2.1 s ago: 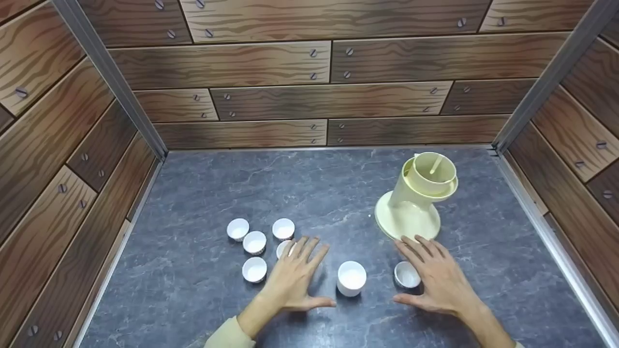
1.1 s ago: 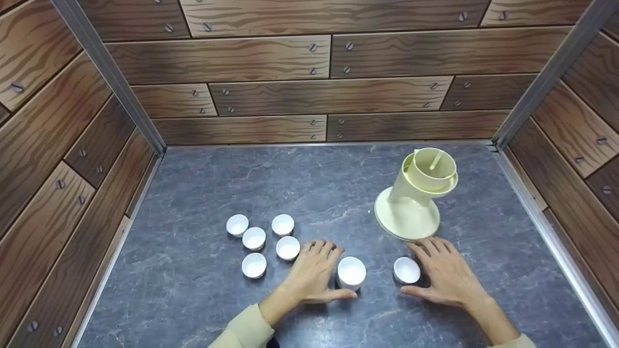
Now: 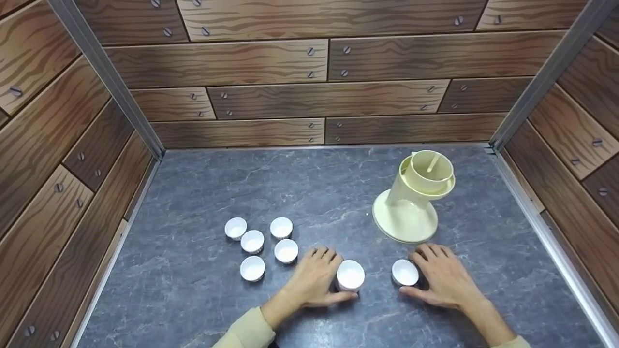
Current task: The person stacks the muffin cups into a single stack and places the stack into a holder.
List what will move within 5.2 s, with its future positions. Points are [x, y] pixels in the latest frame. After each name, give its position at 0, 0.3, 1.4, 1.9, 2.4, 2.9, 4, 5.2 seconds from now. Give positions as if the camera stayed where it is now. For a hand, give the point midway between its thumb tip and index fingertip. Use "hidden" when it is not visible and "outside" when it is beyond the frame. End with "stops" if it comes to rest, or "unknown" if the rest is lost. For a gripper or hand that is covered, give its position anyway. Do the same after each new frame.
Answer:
stack of white muffin cups: [349, 276] [349, 277] [349, 271] [347, 266] [345, 264] [346, 264] [344, 264] [342, 268]
white paper muffin cup: [404, 274] [404, 274] [401, 271] [399, 270] [392, 267] [385, 262] [366, 255] [353, 256]
left hand: [356, 280] [356, 280] [355, 274] [352, 270] stops
right hand: [410, 275] [410, 276] [406, 274] [405, 272] [398, 269] [393, 266] [372, 259] [360, 259]

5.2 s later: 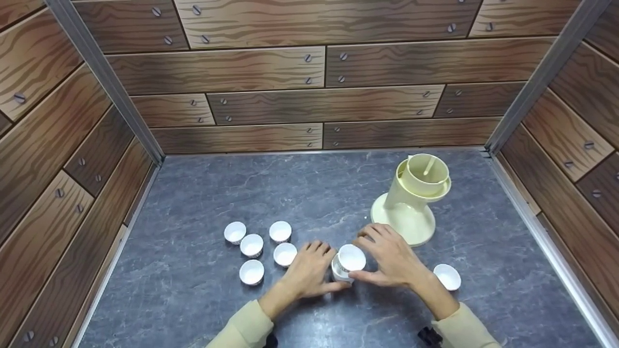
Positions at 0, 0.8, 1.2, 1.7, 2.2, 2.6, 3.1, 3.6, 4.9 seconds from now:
right hand: [358, 262] [355, 264] [353, 265] [352, 266] [352, 268] [352, 268] [357, 266] [374, 261] [427, 265]

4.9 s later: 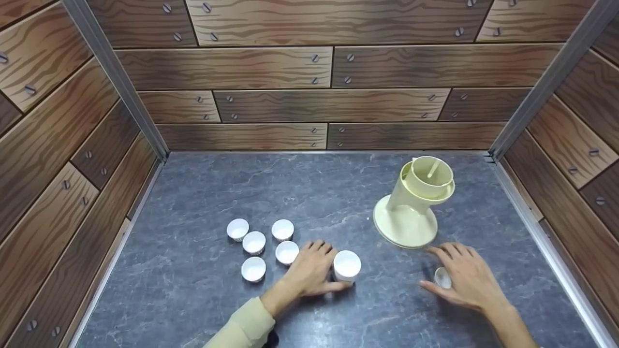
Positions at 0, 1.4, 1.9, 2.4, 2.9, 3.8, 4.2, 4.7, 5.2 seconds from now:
white paper muffin cup: [444, 278] [447, 280] [447, 281] [445, 281] [441, 280] [426, 274] [420, 274] [411, 269] [398, 264]
right hand: [429, 268] [446, 280] [447, 281] [446, 282] [442, 280] [427, 275] [421, 274] [412, 270] [402, 267]

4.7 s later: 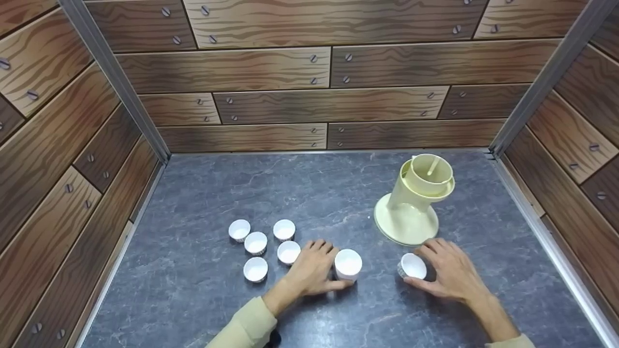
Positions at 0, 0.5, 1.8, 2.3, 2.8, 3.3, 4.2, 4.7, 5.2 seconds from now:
white paper muffin cup: [412, 267] [399, 262] [375, 250] [367, 250] [359, 254] [354, 257] [351, 260] stops
right hand: [414, 267] [404, 264] [380, 253] [371, 255] [364, 257] [360, 258] [356, 262] stops

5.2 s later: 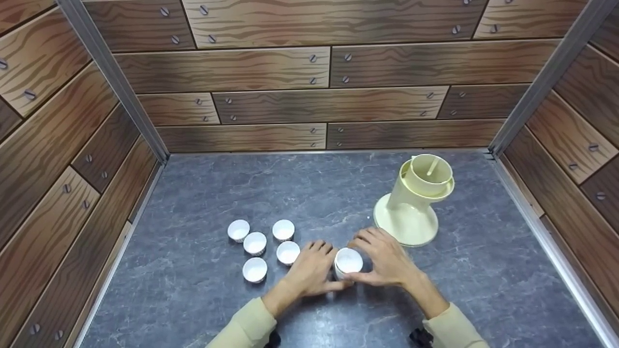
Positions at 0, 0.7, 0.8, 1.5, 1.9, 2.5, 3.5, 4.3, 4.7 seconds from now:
left hand: [353, 270] [352, 270] [352, 270] [351, 270] [353, 270] [346, 268] [312, 256] [303, 256] [303, 257]

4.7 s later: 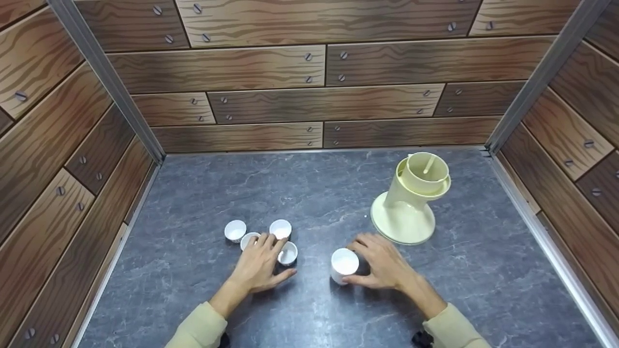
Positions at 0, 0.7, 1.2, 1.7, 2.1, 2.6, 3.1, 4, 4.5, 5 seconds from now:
white paper muffin cup: [287, 253] [290, 256] [291, 256] [294, 256] [298, 257] [302, 257] [308, 259] [314, 256] [318, 253] [325, 252]
left hand: [301, 256] [304, 257] [301, 259] [304, 260] [307, 260] [312, 259] [319, 260] [326, 256] [330, 254] [337, 252]

